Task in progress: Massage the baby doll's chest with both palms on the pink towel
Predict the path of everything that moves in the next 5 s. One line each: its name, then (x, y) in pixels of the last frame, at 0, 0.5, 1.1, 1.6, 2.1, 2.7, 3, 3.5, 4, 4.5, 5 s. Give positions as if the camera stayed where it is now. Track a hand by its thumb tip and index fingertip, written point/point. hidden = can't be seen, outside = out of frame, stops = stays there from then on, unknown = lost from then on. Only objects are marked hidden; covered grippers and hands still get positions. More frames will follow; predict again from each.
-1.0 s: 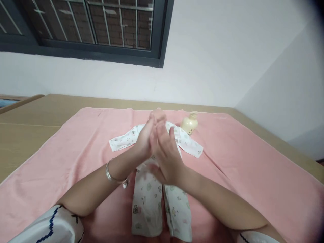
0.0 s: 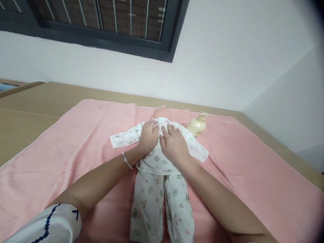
left hand: (156, 125)/(159, 123) (159, 130)/(163, 125) (160, 131)/(162, 126) (162, 133)/(163, 127) (161, 131)/(162, 125) (159, 128)/(159, 122) (163, 133)/(163, 128) (162, 134)/(163, 129) stops
right hand: (161, 135)/(162, 125) (165, 129)/(168, 121) (165, 131)/(166, 123) (164, 130)/(167, 122) (166, 132)/(164, 127) (165, 134)/(165, 127) (169, 128)/(165, 126) (166, 130)/(166, 124) (165, 132)/(164, 125) (165, 132)/(163, 125) (165, 135)/(163, 125)

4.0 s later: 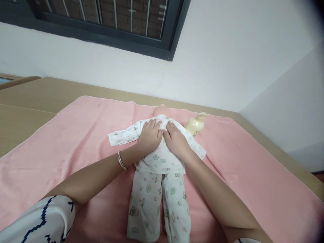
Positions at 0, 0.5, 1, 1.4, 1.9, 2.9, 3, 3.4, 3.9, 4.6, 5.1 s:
left hand: (159, 129)/(160, 121) (161, 132)/(162, 126) (160, 130)/(159, 124) (158, 128)/(159, 124) (159, 128)/(159, 121) (155, 127)/(157, 122) (155, 127)/(157, 122) (155, 128)/(157, 122) (172, 110)/(176, 109) (185, 104)/(192, 109) (168, 116)/(178, 119)
right hand: (164, 131)/(163, 124) (164, 130)/(162, 123) (164, 133)/(163, 124) (164, 134)/(161, 126) (164, 134)/(162, 126) (160, 134)/(159, 124) (161, 133)/(161, 122) (162, 134)/(159, 125) (181, 125)/(176, 121) (202, 113)/(200, 115) (201, 113)/(197, 113)

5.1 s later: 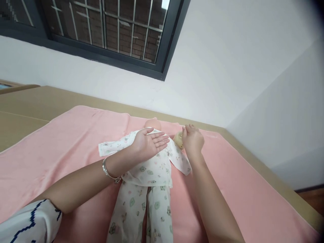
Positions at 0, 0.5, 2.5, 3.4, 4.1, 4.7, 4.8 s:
left hand: (155, 129)/(164, 132) (147, 127)/(157, 129) (156, 138)/(172, 143) (147, 135)/(149, 131) stops
right hand: (186, 128)/(183, 127) (185, 127)/(182, 129) (114, 212)/(131, 157) (150, 141)/(151, 133) (150, 146)/(155, 137) (146, 147)/(145, 138) (148, 143)/(149, 135)

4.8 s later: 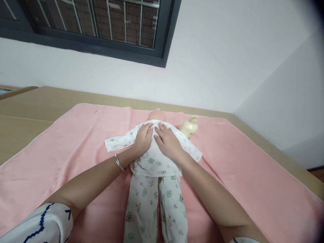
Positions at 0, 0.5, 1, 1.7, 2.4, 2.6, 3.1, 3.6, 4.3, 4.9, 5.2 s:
left hand: (151, 127)/(155, 124) (152, 128)/(155, 125) (156, 129)/(157, 126) (157, 133)/(158, 126) (156, 134)/(157, 127) (153, 129)/(153, 124) (154, 131)/(155, 124) (157, 135)/(157, 128) stops
right hand: (155, 135)/(155, 127) (154, 137)/(155, 128) (157, 137)/(156, 127) (161, 131)/(160, 125) (159, 134)/(160, 126) (158, 139)/(157, 130) (158, 137)/(157, 129) (161, 130)/(161, 123) (160, 134)/(161, 127) (161, 135)/(159, 133) (163, 130)/(162, 130)

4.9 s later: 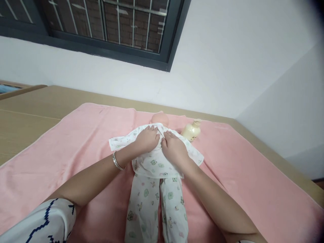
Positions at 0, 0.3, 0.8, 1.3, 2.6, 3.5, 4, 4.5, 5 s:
left hand: (158, 134)/(158, 132) (160, 135)/(157, 127) (159, 135)/(157, 127) (159, 135)/(157, 128) (159, 136)/(159, 128) (156, 132)/(157, 125) (155, 132)/(157, 126) (157, 129)/(157, 122) (178, 110)/(186, 117)
right hand: (164, 137)/(162, 135) (166, 132)/(164, 132) (164, 137)/(164, 137) (162, 137)/(165, 130) (162, 137)/(161, 129) (164, 134)/(163, 123) (159, 138)/(159, 129) (161, 137)/(160, 128) (197, 127)/(196, 113)

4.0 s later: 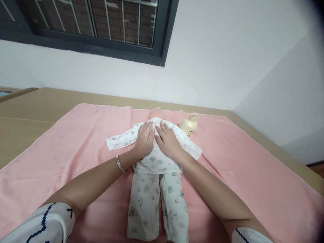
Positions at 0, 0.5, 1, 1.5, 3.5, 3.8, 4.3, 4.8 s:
left hand: (152, 129)/(154, 122) (154, 126)/(154, 119) (174, 105)/(182, 112) (170, 107)/(180, 111) (155, 141)/(155, 113) (154, 125)/(160, 123) (154, 129)/(156, 122) (154, 130)/(156, 123)
right hand: (157, 134)/(156, 126) (159, 134)/(157, 125) (194, 121)/(192, 108) (188, 121)/(188, 112) unknown

